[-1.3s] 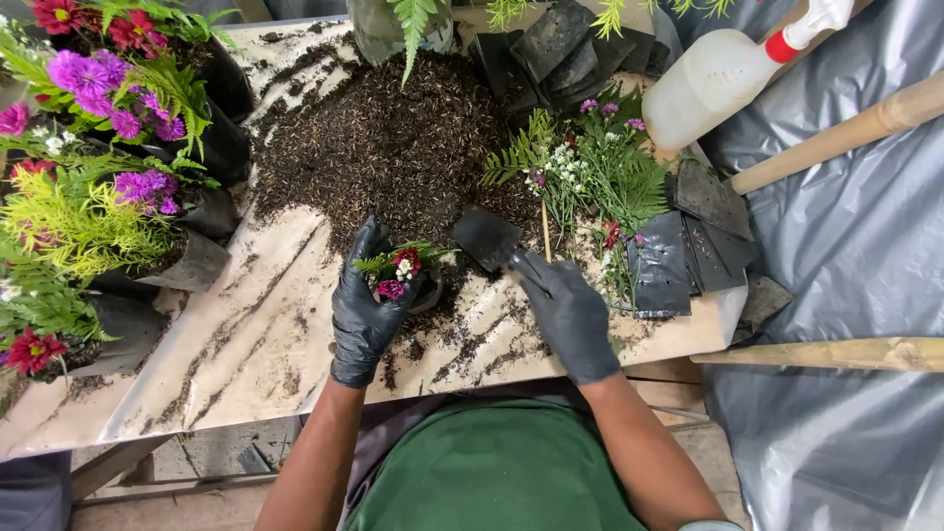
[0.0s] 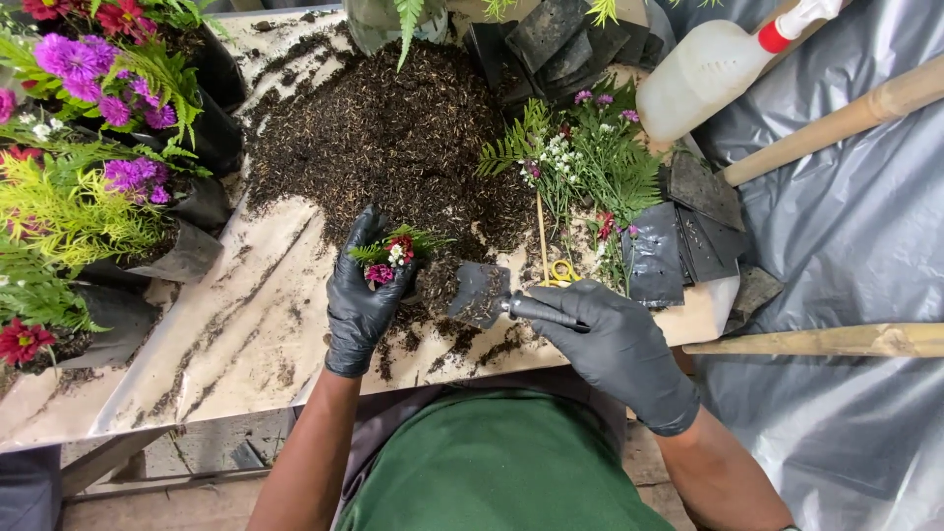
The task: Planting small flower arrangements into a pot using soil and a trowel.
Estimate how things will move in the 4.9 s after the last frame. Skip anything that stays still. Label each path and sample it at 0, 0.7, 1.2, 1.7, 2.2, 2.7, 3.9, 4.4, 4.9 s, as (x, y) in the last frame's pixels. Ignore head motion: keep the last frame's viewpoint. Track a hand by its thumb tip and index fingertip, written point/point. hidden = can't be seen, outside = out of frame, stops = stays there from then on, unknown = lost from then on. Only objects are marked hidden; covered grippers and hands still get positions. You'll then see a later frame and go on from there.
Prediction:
black hand trowel: (499, 302) (487, 310) (505, 302) (481, 314) (521, 260) (493, 246) (503, 261) stops
left hand: (416, 251)/(377, 211) (418, 260)/(377, 216) (410, 261)/(372, 222) (409, 259)/(372, 221) (406, 271)/(375, 235) (405, 271)/(385, 249) (396, 277)/(381, 254) (394, 282)/(376, 256) (417, 283)/(372, 249)
right hand: (528, 322)/(526, 287) (503, 330)/(500, 293) (532, 327)/(531, 291) (502, 338)/(498, 302) (530, 292)/(537, 266) (475, 288)/(463, 259) (445, 272)/(431, 264) (442, 289)/(438, 252) (415, 306)/(420, 271)

